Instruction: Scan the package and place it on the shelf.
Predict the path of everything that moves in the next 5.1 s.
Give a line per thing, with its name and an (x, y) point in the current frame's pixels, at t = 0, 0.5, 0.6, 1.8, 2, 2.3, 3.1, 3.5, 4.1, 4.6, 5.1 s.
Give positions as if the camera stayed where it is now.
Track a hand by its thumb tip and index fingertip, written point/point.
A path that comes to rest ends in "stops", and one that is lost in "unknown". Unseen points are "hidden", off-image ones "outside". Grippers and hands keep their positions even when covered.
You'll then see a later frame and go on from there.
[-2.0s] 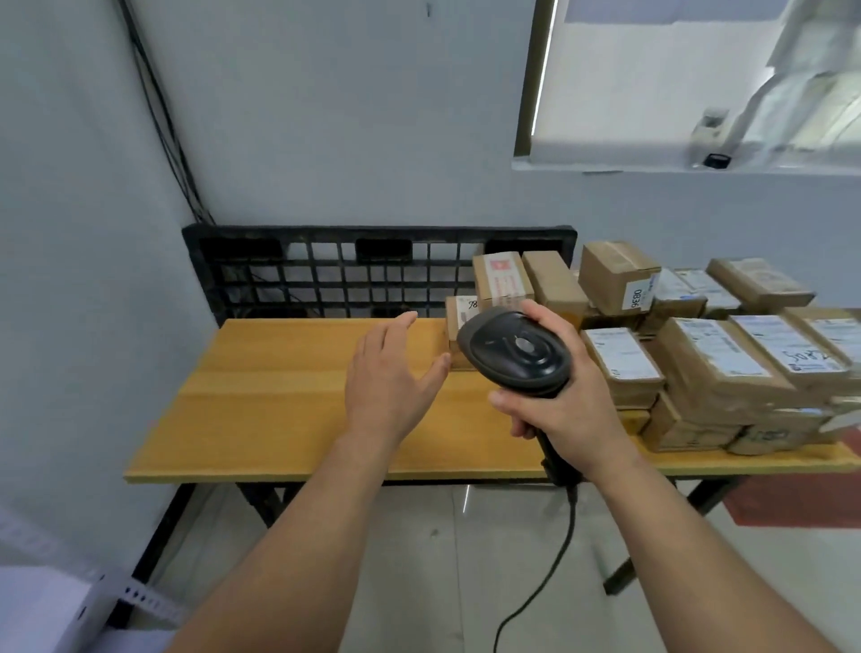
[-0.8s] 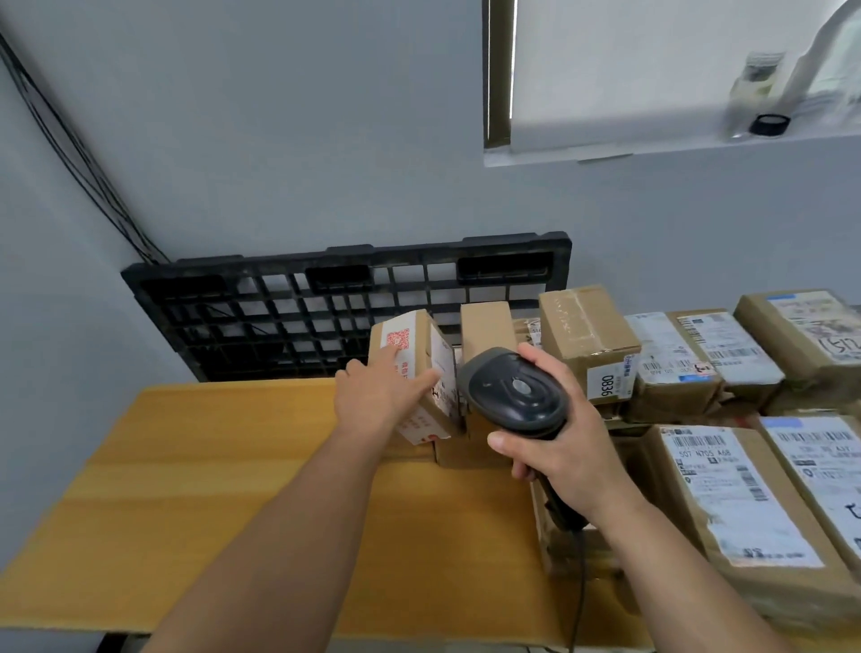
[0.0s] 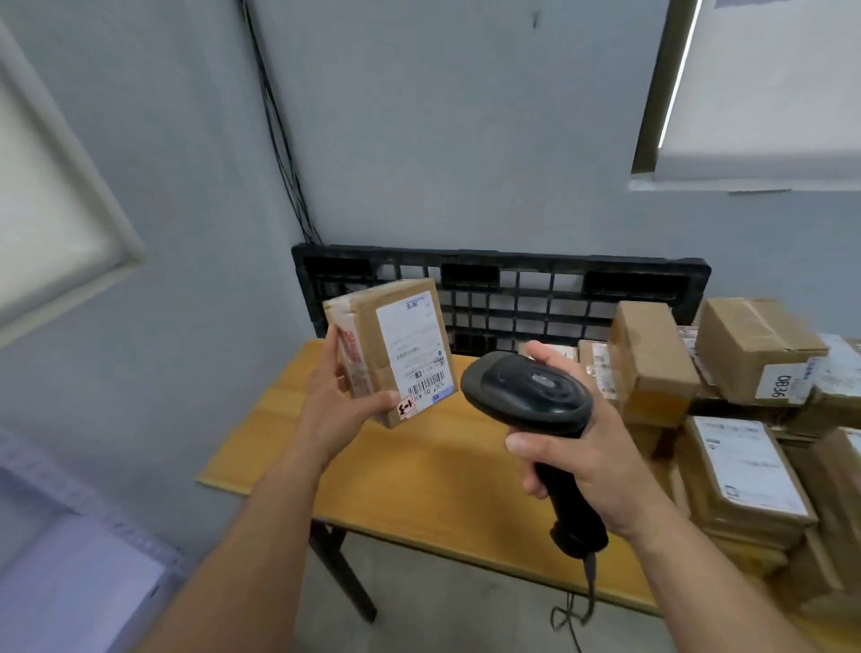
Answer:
black handheld barcode scanner: (535, 411) (366, 508) (351, 517) outside outside hidden hidden hidden hidden hidden hidden
cardboard box with red-printed white tape: (391, 350) (248, 399) (237, 405) outside outside outside hidden hidden hidden hidden hidden
left hand: (402, 399)/(343, 320) (268, 443)/(199, 365) (255, 448)/(184, 371) outside outside unknown
right hand: (507, 452)/(522, 342) (320, 569)/(361, 427) (301, 579)/(346, 434) outside outside unknown

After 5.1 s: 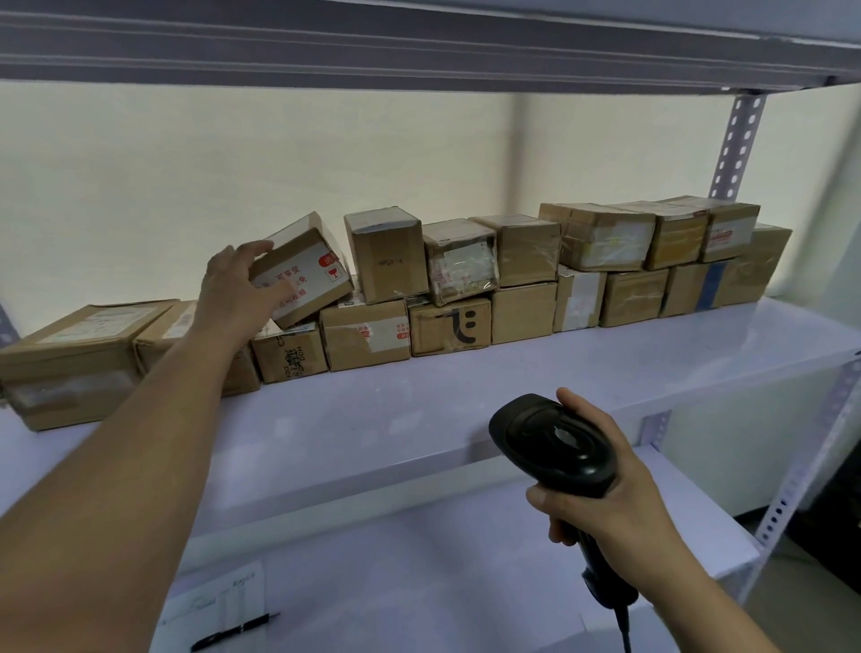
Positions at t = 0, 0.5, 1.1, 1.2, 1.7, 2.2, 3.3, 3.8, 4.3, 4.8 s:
black handheld barcode scanner: (561, 458) (685, 520) outside outside hidden hidden hidden hidden hidden hidden
left hand: (292, 284)/(270, 241) (431, 392)/(400, 349) outside outside outside outside outside outside outside outside
right hand: (530, 504)/(551, 396) (640, 567)/(668, 442) outside outside unknown

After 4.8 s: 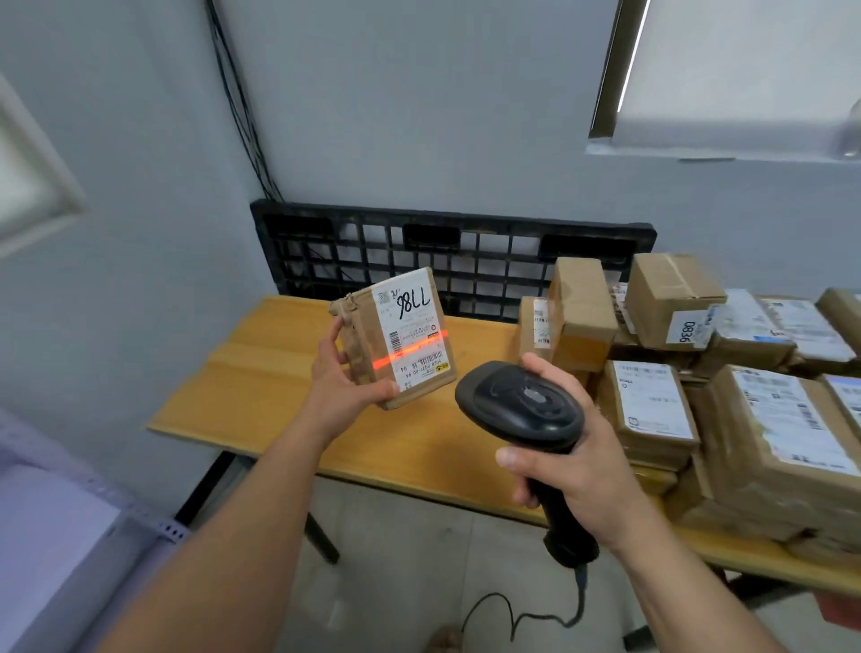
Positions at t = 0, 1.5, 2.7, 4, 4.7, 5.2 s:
cardboard box marked 7786: (397, 337) outside hidden hidden hidden hidden

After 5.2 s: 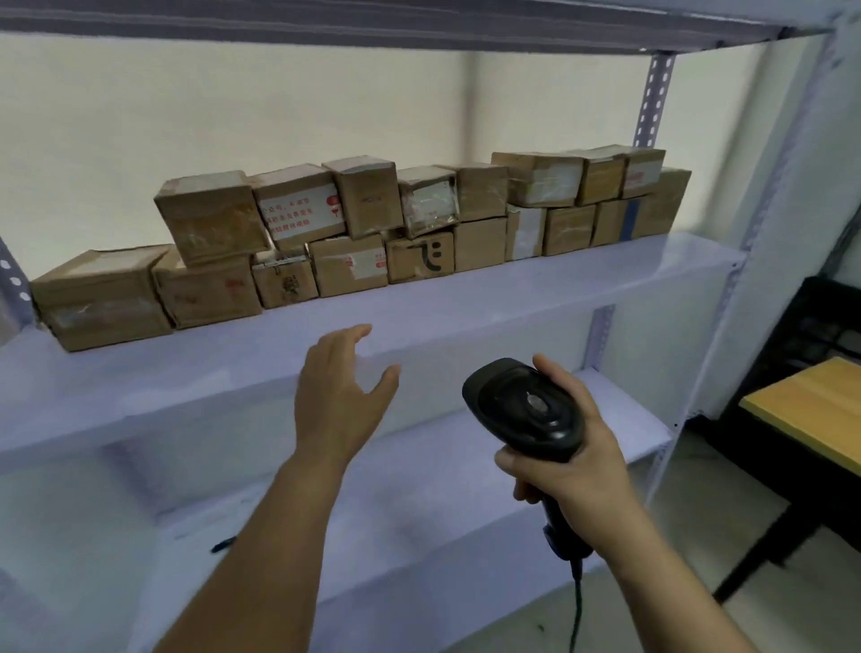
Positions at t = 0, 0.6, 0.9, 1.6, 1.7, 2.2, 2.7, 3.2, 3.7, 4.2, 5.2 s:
black handheld barcode scanner: (531, 421) outside outside outside outside outside hidden outside outside outside outside
left hand: (393, 366)/(368, 327) (809, 496)/(758, 435) outside outside outside outside outside outside outside outside outside
right hand: (496, 462)/(529, 363) outside outside outside outside outside outside outside outside outside outside

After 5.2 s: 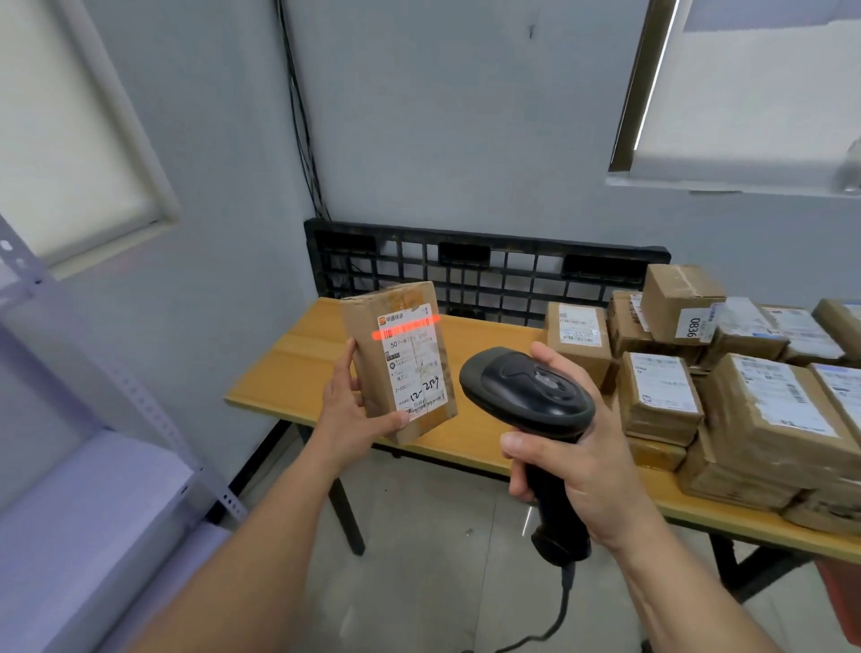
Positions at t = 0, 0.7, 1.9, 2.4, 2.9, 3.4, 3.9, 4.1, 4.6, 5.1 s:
black handheld barcode scanner: (534, 411) (418, 641) hidden hidden hidden hidden hidden hidden hidden hidden
cardboard box with orange tape marked 12-219: (401, 359) (230, 511) hidden hidden hidden hidden hidden hidden hidden hidden
left hand: (411, 417)/(351, 337) (257, 610)/(134, 517) unknown
right hand: (496, 449)/(521, 345) outside/(382, 534) unknown

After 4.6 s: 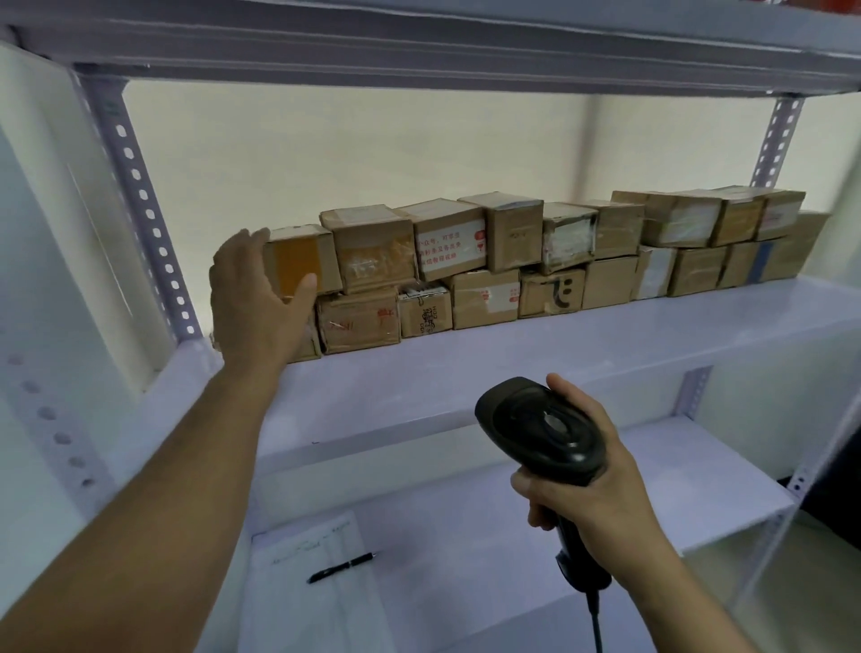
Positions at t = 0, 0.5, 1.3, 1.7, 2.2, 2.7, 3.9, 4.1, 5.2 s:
black handheld barcode scanner: (549, 444) (747, 504) outside outside hidden hidden hidden hidden hidden
left hand: (308, 272)/(262, 229) (544, 416)/(510, 372) outside outside outside outside outside outside outside
right hand: (514, 490)/(541, 384) (685, 546)/(742, 432) outside outside unknown

